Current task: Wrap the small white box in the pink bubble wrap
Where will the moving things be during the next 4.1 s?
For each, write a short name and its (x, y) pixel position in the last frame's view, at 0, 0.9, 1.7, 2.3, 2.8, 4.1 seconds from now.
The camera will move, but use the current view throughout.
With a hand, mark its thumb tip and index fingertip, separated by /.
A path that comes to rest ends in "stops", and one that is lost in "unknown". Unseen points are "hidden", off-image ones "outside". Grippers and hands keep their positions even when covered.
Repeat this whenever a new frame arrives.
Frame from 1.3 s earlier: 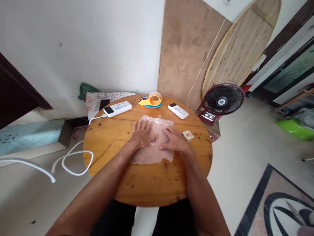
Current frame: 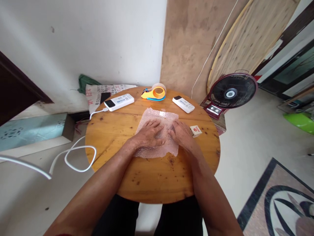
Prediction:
small white box with red logo: (195, 130) (195, 130) (195, 130) (182, 130) (165, 133) (160, 134)
left hand: (164, 143)/(164, 127) (163, 146)/(163, 127) (160, 155)/(161, 135) (160, 155)/(162, 136) (152, 143)/(156, 135) (146, 138)/(151, 135)
right hand: (170, 130)/(171, 125) (171, 149)/(169, 131) (186, 139)/(181, 123) (178, 146)/(178, 129) (163, 141)/(162, 128) (160, 140)/(157, 128)

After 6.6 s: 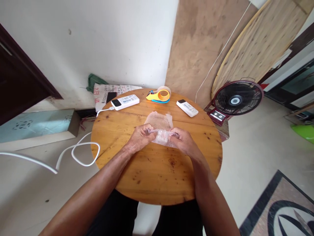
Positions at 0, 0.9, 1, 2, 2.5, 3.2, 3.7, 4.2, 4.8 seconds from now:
small white box with red logo: (163, 136) (163, 139) (164, 139) hidden hidden (156, 139) hidden hidden hidden
left hand: (159, 134)/(153, 136) (162, 137)/(157, 139) (162, 137)/(157, 139) (162, 136)/(157, 139) (157, 136)/(150, 138) (149, 137)/(145, 138) (155, 135)/(152, 131) (162, 142)/(166, 139) (161, 142)/(167, 140)
right hand: (170, 137)/(167, 136) (172, 137)/(173, 142) (172, 137)/(173, 142) (163, 140)/(161, 142) (162, 143)/(162, 143) (163, 143)/(161, 142) (162, 143)/(161, 142) (163, 144)/(163, 138) (170, 147)/(167, 137)

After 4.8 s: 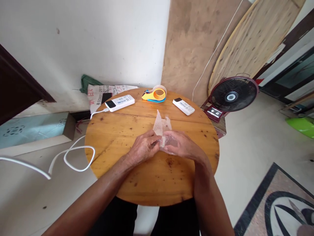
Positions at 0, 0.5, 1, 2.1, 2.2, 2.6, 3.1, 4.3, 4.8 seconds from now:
right hand: (166, 147)/(164, 137) (176, 143)/(177, 146) (172, 141)/(172, 136) (172, 135)/(165, 128) (170, 134)/(159, 128) (173, 129)/(168, 127) (168, 128)/(164, 116) (163, 122)/(165, 122) (164, 125)/(168, 126)

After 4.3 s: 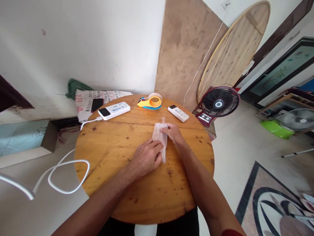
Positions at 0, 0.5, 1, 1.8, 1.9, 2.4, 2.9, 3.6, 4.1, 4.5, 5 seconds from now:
pink bubble wrap sheet: (160, 139) (162, 141) (158, 154) (158, 159) (158, 160) (160, 145) (158, 143) (156, 147) (155, 147) (154, 146) (153, 145)
left hand: (158, 153)/(164, 150) (158, 153)/(164, 148) (159, 154)/(159, 142) (156, 161)/(159, 152) (158, 160)/(158, 153) (158, 143)/(155, 143) (160, 146)/(160, 139) (159, 143)/(157, 141) (159, 141)/(157, 143) (154, 137)/(155, 142) (154, 138)/(156, 138)
right hand: (160, 130)/(162, 130) (164, 135)/(168, 135) (164, 158)/(160, 157) (165, 164)/(157, 162) (164, 164)/(157, 161) (161, 146)/(161, 143) (159, 145)/(157, 138) (157, 146)/(154, 141) (159, 143)/(154, 137) (153, 146)/(153, 136) (153, 146)/(153, 140)

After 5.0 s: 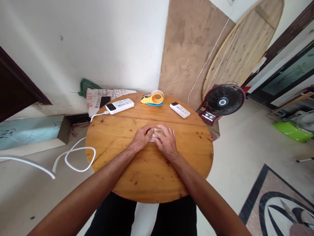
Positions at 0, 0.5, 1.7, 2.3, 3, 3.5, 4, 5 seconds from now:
pink bubble wrap sheet: (154, 136) (156, 135) (155, 135) (160, 132) stops
small white box with red logo: hidden (157, 136) (156, 135) (161, 132) (162, 132) (162, 132) (163, 131) hidden
left hand: (154, 130)/(157, 131) (155, 130)/(157, 131) (146, 124)/(147, 122) (148, 125)/(148, 123) (148, 127)/(148, 123) (155, 131)/(154, 124) (160, 136)/(163, 129) (160, 134)/(163, 129)
right hand: (154, 138)/(154, 132) (159, 136)/(161, 129) (156, 140)/(159, 125) (163, 135)/(167, 120) (186, 123)/(181, 122) (173, 124)/(171, 123) (166, 124)/(165, 123) (163, 137)/(162, 131)

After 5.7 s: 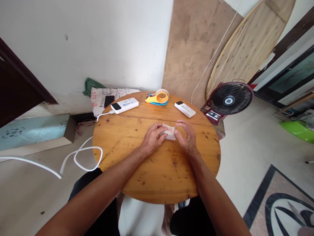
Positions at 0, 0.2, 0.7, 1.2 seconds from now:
right hand: (176, 131)/(174, 126) (170, 135)/(167, 131) (169, 135)/(167, 134) (184, 125)/(181, 125)

